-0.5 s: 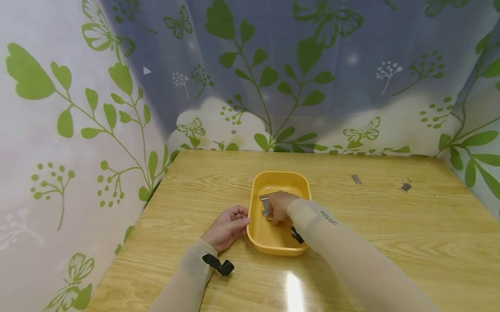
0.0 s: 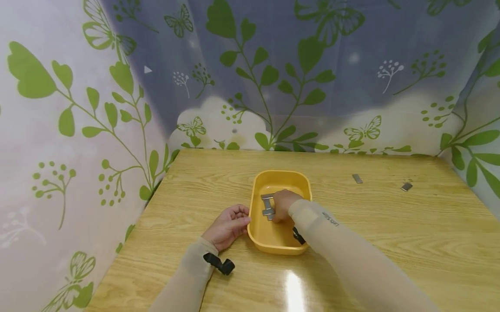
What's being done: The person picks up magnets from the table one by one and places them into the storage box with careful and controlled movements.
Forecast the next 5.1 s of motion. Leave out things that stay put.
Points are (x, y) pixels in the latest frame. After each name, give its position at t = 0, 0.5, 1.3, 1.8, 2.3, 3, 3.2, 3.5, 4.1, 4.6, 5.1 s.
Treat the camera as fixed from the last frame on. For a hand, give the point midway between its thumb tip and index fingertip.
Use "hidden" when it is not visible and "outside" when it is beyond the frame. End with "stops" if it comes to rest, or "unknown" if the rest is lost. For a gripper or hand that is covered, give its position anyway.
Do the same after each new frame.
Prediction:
yellow plastic storage box: (280, 212) (280, 212) (281, 213) (286, 211) (306, 200) (309, 194) stops
flat gray rectangular magnet: (271, 218) (270, 218) (299, 200) stops
left hand: (252, 214) (252, 214) (249, 201) (258, 201) (277, 192) (280, 187) (280, 187) (280, 191) (280, 201) stops
right hand: (276, 214) (277, 215) (307, 205) (312, 208) (332, 199) (334, 194) (335, 195) (334, 194) (334, 195) (334, 194) (343, 190)

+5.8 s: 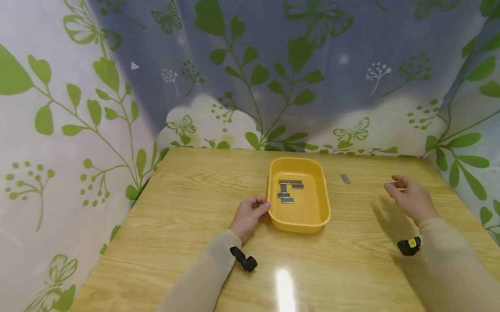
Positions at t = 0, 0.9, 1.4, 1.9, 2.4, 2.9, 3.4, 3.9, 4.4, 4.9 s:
flat gray rectangular magnet: (394, 187) (394, 187) (394, 187) (392, 187) (391, 187) (383, 191) (369, 203) (363, 209) stops
right hand: (381, 178) (394, 177) (389, 184) (384, 184) (380, 184) (372, 190) (359, 202) (354, 209) stops

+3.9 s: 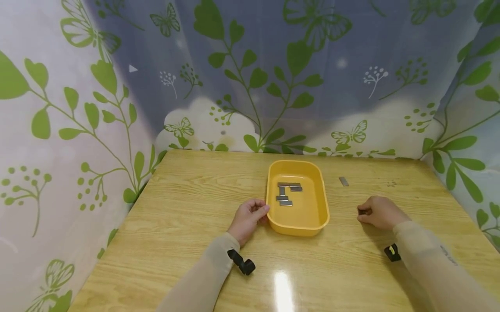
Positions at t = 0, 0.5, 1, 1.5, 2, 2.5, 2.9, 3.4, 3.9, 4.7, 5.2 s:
flat gray rectangular magnet: (362, 211) (361, 211) (358, 212) (354, 214) (353, 215) (356, 216) (358, 216) (360, 216) (354, 219) (351, 214) (345, 203)
right hand: (352, 211) (352, 209) (352, 212) (347, 214) (345, 217) (346, 213) (347, 214) (348, 214) (348, 218) (345, 214) (338, 205)

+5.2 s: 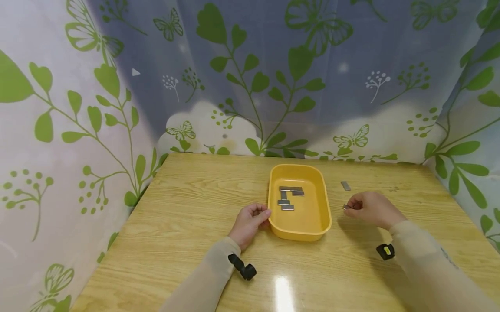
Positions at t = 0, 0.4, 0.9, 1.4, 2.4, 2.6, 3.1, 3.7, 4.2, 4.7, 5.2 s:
flat gray rectangular magnet: (347, 207) (332, 200) (300, 196) (278, 208) (279, 215) stops
right hand: (340, 209) (327, 203) (298, 197) (279, 207) (279, 214) (280, 214) (280, 215) (282, 212) (283, 205) (321, 177) (345, 184)

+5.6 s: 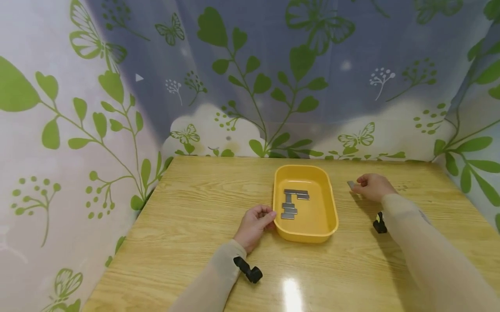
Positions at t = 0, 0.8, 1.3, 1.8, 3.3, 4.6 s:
flat gray rectangular magnet: (351, 185) (349, 184) (354, 191) (356, 202) (362, 216) (358, 217)
right hand: (349, 183) (345, 183) (350, 192) (351, 205) (360, 216) (353, 216)

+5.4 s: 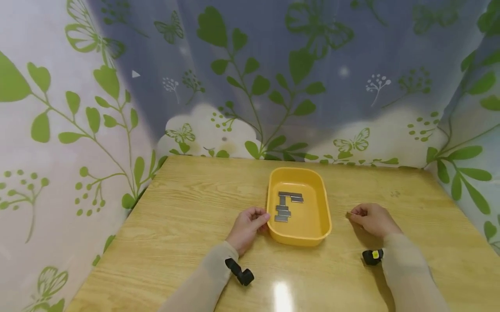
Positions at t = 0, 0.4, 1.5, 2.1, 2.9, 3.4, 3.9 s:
flat gray rectangular magnet: (349, 214) (349, 215) (353, 216) (347, 212) (334, 203) (327, 202) (299, 205)
right hand: (344, 214) (344, 212) (344, 215) (339, 208) (329, 201) (320, 201) (296, 206)

